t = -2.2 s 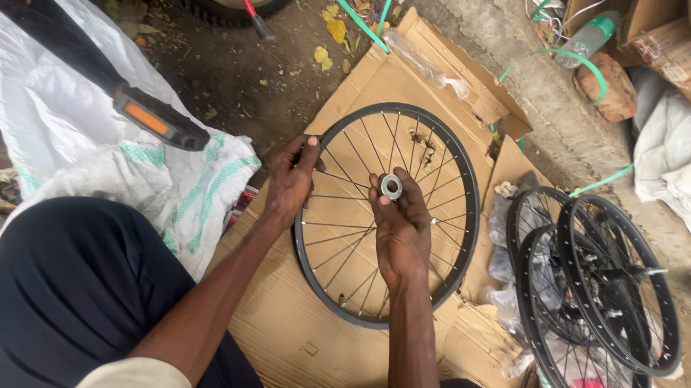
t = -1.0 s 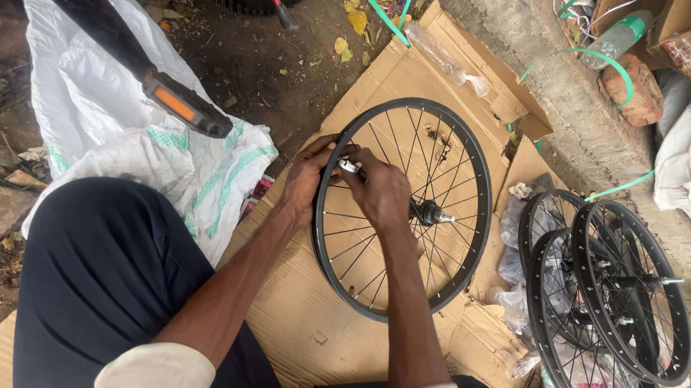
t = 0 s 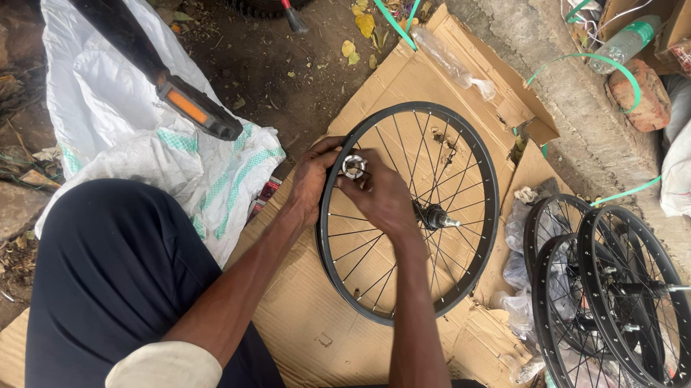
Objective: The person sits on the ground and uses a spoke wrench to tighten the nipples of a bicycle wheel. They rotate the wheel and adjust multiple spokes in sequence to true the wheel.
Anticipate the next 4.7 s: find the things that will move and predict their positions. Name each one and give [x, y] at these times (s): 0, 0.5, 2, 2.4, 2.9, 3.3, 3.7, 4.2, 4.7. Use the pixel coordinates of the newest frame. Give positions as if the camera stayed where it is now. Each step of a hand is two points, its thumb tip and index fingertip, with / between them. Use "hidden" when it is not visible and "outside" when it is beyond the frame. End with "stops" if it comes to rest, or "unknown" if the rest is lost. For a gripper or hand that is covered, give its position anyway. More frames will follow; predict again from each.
black spoked bicycle wheel: [409, 212] [411, 202] [450, 198] [456, 198] [465, 207] [457, 212] [461, 221] [458, 222] [458, 227]
round silver spoke wrench: [353, 166] [355, 156] [396, 152] [406, 146] [421, 155] [431, 177] [443, 183] [449, 188] hidden
left hand: [345, 146]/[356, 138] [348, 124]/[362, 121] [391, 138]/[395, 134] [399, 138]/[400, 133] [403, 135]/[410, 140] [401, 148]/[404, 148] [406, 159]/[411, 153] [403, 157]/[406, 156] [402, 164]/[404, 160]
right hand: [342, 186]/[357, 167] [350, 156]/[360, 154] [400, 152]/[405, 132] [401, 156]/[411, 146] [420, 164]/[427, 148] [426, 187]/[440, 168] [434, 194]/[448, 179] [439, 196]/[449, 184] [587, 382]/[607, 342]

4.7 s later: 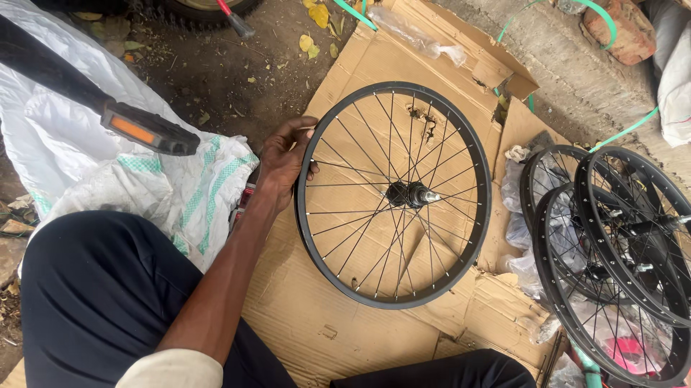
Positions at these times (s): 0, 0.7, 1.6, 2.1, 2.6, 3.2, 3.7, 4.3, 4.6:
round silver spoke wrench: hidden hidden [394, 265] [403, 260] [399, 260] [400, 259] [409, 256] [399, 250] [395, 215]
left hand: [313, 134]/[316, 130] [320, 134]/[322, 130] [323, 134]/[325, 129] [327, 133]/[330, 127] [327, 134]/[331, 128] [326, 134]/[331, 127] [325, 133]/[329, 130] [324, 131]/[326, 131] [328, 129]/[330, 125]
right hand: [511, 364]/[532, 303] outside/[539, 352] [392, 272]/[398, 259] [402, 269]/[403, 256] [399, 266]/[399, 254] [398, 264]/[399, 254] [409, 264]/[410, 252] [385, 257]/[404, 239] [383, 224]/[404, 201]

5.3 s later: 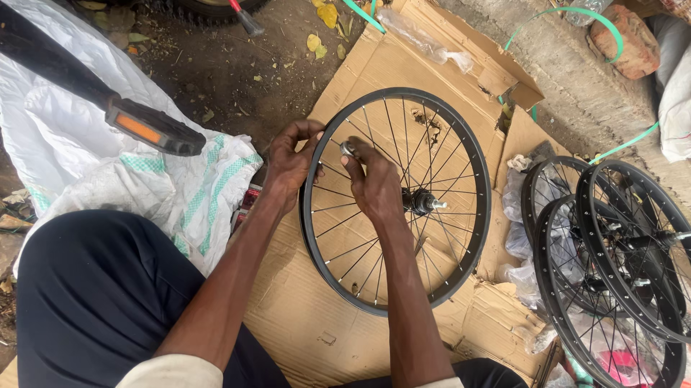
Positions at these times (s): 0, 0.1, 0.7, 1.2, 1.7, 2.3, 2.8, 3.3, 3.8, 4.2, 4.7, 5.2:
round silver spoke wrench: [348, 149] [336, 148] [334, 150] [334, 155] [334, 154] [334, 157] [357, 163] [332, 157] [334, 156] [336, 155] [336, 154] [354, 157]
left hand: [323, 134]/[329, 130] [321, 135]/[326, 130] [319, 135]/[327, 133] [318, 139]/[325, 137] [313, 126]/[326, 138] [314, 125]/[323, 150] [320, 129]/[324, 151] [320, 132]/[321, 156] [319, 134]/[321, 155] [321, 133]/[323, 153] [323, 132]/[322, 154] [325, 133]/[332, 135]
right hand: [344, 161]/[352, 140] [339, 161]/[338, 139] [326, 156]/[337, 148] [327, 162]/[335, 149] [323, 161]/[334, 150] [326, 163]/[340, 157] [343, 171]/[358, 148] [330, 163]/[343, 164] [324, 165]/[341, 160] [325, 165]/[341, 158] [328, 164]/[341, 162] [346, 168]/[362, 142]

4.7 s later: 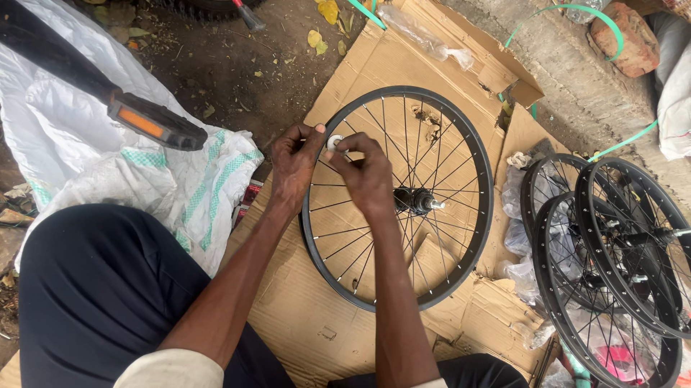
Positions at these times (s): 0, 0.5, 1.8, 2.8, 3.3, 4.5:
round silver spoke wrench: [336, 143] [354, 146] [335, 160] [336, 154] [336, 155] [353, 170]
left hand: [324, 121]/[322, 144] [325, 123]/[332, 125] [325, 125]/[336, 131] stops
right hand: [328, 153]/[341, 152] [346, 158]/[362, 131] [333, 165]/[346, 155] [328, 166]/[342, 153] [330, 162]/[343, 153] [345, 180]/[357, 159]

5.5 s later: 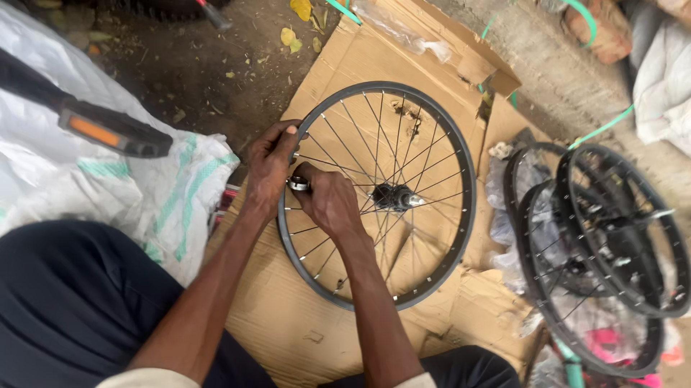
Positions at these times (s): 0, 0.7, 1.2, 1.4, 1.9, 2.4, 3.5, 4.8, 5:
round silver spoke wrench: [299, 184] [299, 177] [302, 183] [301, 186] [303, 182] [302, 180] [303, 182] [305, 216] [305, 212]
right hand: [298, 193]/[301, 178] [295, 189]/[299, 172] [295, 191]/[305, 174] [296, 196]/[301, 179] [296, 198]/[301, 176] [294, 195]/[299, 177] [298, 191]/[302, 173] [306, 223]/[314, 209] [300, 227]/[310, 214]

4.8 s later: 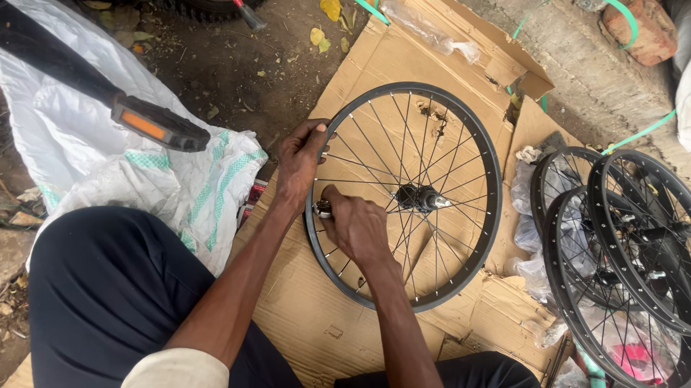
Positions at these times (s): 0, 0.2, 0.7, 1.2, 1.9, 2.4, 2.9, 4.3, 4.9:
round silver spoke wrench: [323, 209] [323, 204] [325, 211] [343, 206] [343, 205] [359, 198] [352, 200] stops
left hand: [325, 124]/[334, 127] [323, 123]/[333, 125] [323, 126]/[333, 128] [325, 135]/[330, 134] stops
right hand: [324, 216]/[332, 203] [318, 218]/[328, 207] [317, 222]/[332, 216] [334, 220]/[347, 212] [331, 221]/[344, 213] [349, 212]/[403, 168] [337, 216]/[353, 187] stops

